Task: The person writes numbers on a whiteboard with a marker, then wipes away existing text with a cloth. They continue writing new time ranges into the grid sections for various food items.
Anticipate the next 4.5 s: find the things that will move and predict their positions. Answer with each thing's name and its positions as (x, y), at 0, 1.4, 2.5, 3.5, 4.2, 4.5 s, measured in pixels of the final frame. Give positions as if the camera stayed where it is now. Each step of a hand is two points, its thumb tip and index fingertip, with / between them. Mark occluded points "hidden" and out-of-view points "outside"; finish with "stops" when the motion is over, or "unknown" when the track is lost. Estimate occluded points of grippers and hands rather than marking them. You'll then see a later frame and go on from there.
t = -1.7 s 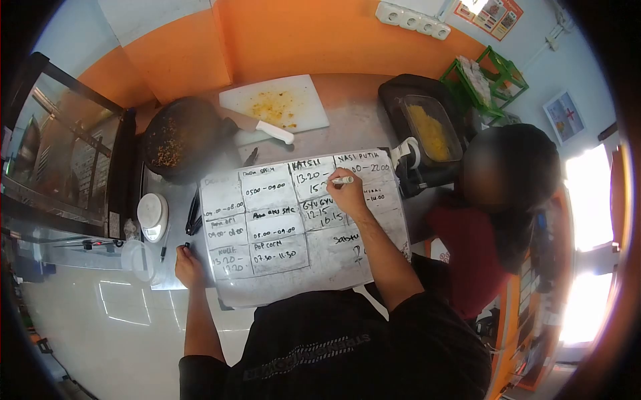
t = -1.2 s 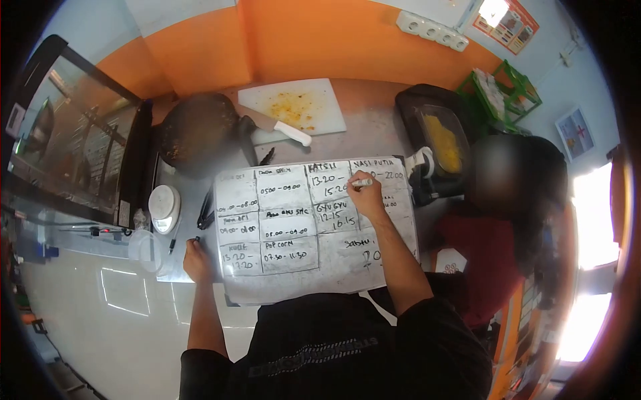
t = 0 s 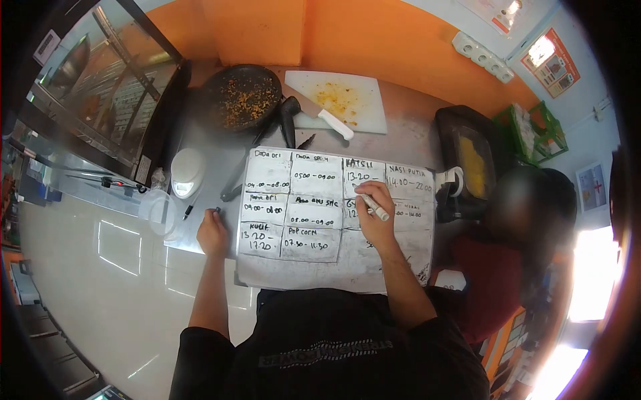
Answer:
white whiteboard marker: (375, 206) (364, 212) (309, 168) (294, 172) (308, 176) (315, 169)
black marker cap: (217, 210) (326, 194) (233, 227) (235, 230) (233, 231) (210, 229)
small white wiping cloth: hidden (352, 204) (308, 177) (296, 178) (309, 177) (316, 176)
left hand: (215, 213)/(214, 213) (320, 193)/(319, 189) (229, 232)/(234, 227) (230, 232)/(233, 230) (230, 235)/(233, 229) (210, 230)/(221, 226)
right hand: (360, 198)/(359, 193) (356, 215)/(360, 205) (318, 176)/(322, 173) (301, 175)/(305, 174) (301, 180)/(306, 175) (309, 177)/(316, 172)

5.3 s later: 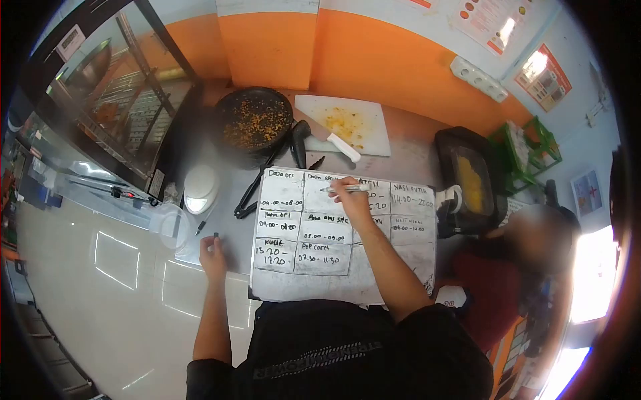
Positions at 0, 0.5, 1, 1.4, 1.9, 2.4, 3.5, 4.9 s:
white whiteboard marker: (353, 188) (330, 183) (329, 189) (331, 187) (338, 185) (340, 185) (347, 186) (406, 255)
black marker cap: (215, 236) (229, 236) (227, 236) (227, 236) (227, 236) (227, 236) (229, 237) hidden
left hand: (215, 237)/(215, 238) (229, 240)/(225, 238) (229, 239)/(225, 240) (230, 239)/(225, 239) (230, 239)/(224, 239) (230, 238)/(224, 239) (230, 240)/(224, 240) (362, 249)/(354, 240)
right hand: (335, 183)/(331, 186) (314, 186)/(318, 183) (313, 190)/(316, 187) (317, 189)/(321, 187) (320, 189)/(326, 187) (324, 188)/(329, 185) (332, 188)/(335, 185) (400, 257)/(397, 255)

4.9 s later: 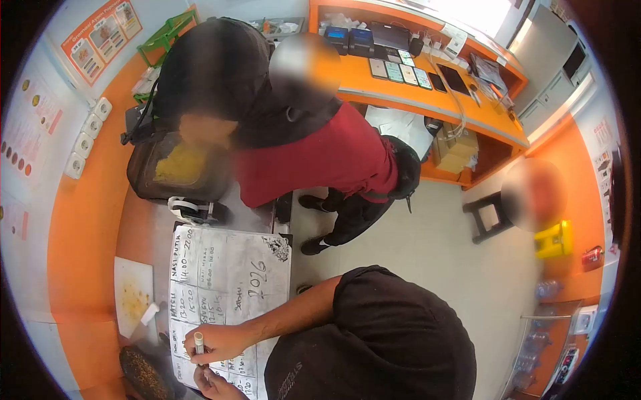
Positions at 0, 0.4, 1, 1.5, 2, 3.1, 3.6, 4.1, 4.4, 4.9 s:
white whiteboard marker: (199, 347) (192, 342) (178, 328) (177, 330) (186, 346) (185, 339) (183, 334) (182, 328) stops
left hand: (204, 370)/(202, 366) outside outside stops
right hand: (197, 362)/(199, 358) (185, 353)/(183, 349) (180, 340)/(177, 336) (178, 339)/(176, 337) (186, 352)/(180, 353) (189, 346)/(184, 347) (187, 342)/(183, 342) (185, 335)/(180, 335) stops

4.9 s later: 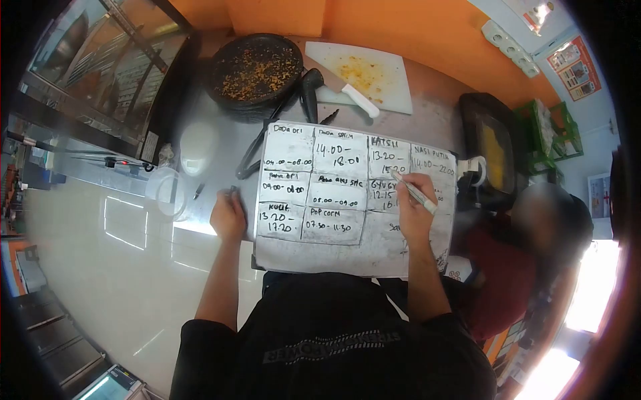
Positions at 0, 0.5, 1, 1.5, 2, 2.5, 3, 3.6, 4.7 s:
white whiteboard marker: (419, 196) (413, 206) (275, 221) (304, 154) (295, 160) (259, 158) (293, 151) (308, 169) (268, 188)
black marker cap: (232, 190) (231, 189) (260, 202) (250, 208) stops
small white wiping cloth: hidden hidden (286, 235) (305, 161) (296, 167) hidden hidden (301, 175) (267, 196)
left hand: (234, 194)/(228, 192) (231, 192)/(227, 192) (256, 207)/(270, 200) (248, 212)/(249, 208) (250, 212)/(250, 208) (251, 214)/(250, 212) stops
right hand: (400, 186)/(404, 181) (394, 189)/(396, 183) (286, 234)/(277, 215) (314, 158)/(310, 155) (303, 166)/(304, 163) (271, 162)/(274, 160) (301, 159)/(307, 154) (306, 177)/(312, 176) (274, 195)/(279, 192)

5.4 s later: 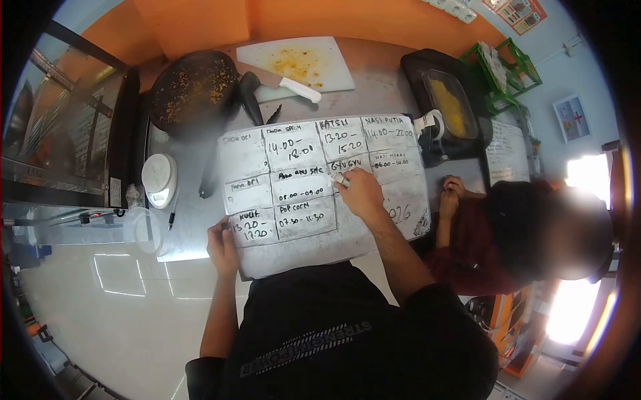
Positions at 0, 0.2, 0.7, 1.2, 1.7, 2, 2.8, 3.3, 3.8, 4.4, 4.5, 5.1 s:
white whiteboard marker: (340, 179) (334, 182) (320, 186) (291, 195) (282, 194) (287, 191) (243, 242) (318, 147) (252, 135) stops
black marker cap: (226, 225) (227, 225) (224, 225) (225, 224) (225, 226) (225, 226) (197, 232) (197, 217) (196, 218) hidden hidden hidden
small white wiping cloth: (338, 187) (332, 189) (321, 193) (290, 201) (283, 201) (288, 198) (219, 245) hidden hidden hidden hidden hidden
left hand: (225, 229)/(225, 226) (225, 229)/(224, 227) (226, 229)/(226, 228) (225, 229)/(226, 226) (225, 229)/(226, 228) (225, 230)/(226, 227) (197, 233)/(203, 231) (197, 221)/(192, 218) stops
right hand: (338, 186)/(343, 182) (334, 187)/(338, 186) (325, 191)/(327, 189) (298, 199)/(299, 197) (291, 199)/(292, 198) (297, 196)/(296, 195) (240, 245)/(234, 237) (296, 148)/(300, 145) (236, 141)/(239, 135) (228, 145)/(232, 139) stops

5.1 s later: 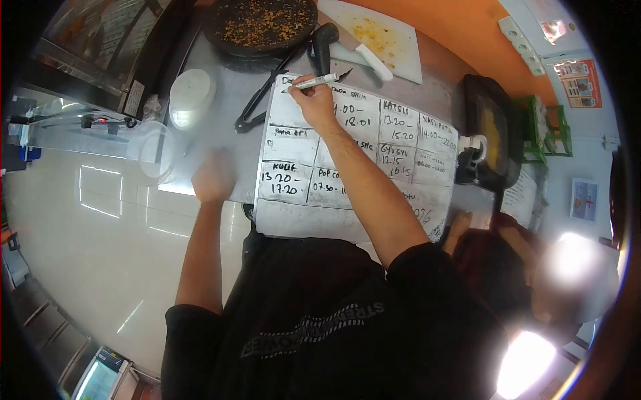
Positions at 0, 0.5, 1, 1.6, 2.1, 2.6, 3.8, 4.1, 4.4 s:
white whiteboard marker: (314, 82) (315, 82) (309, 90) (312, 90) (320, 90) (322, 90) (318, 101) stops
right hand: (290, 89)/(293, 86) (289, 90)/(293, 86) (288, 89)/(292, 87) (290, 93)/(294, 92) (297, 92)/(303, 90) (298, 91)/(304, 90) (297, 105)/(302, 101) stops

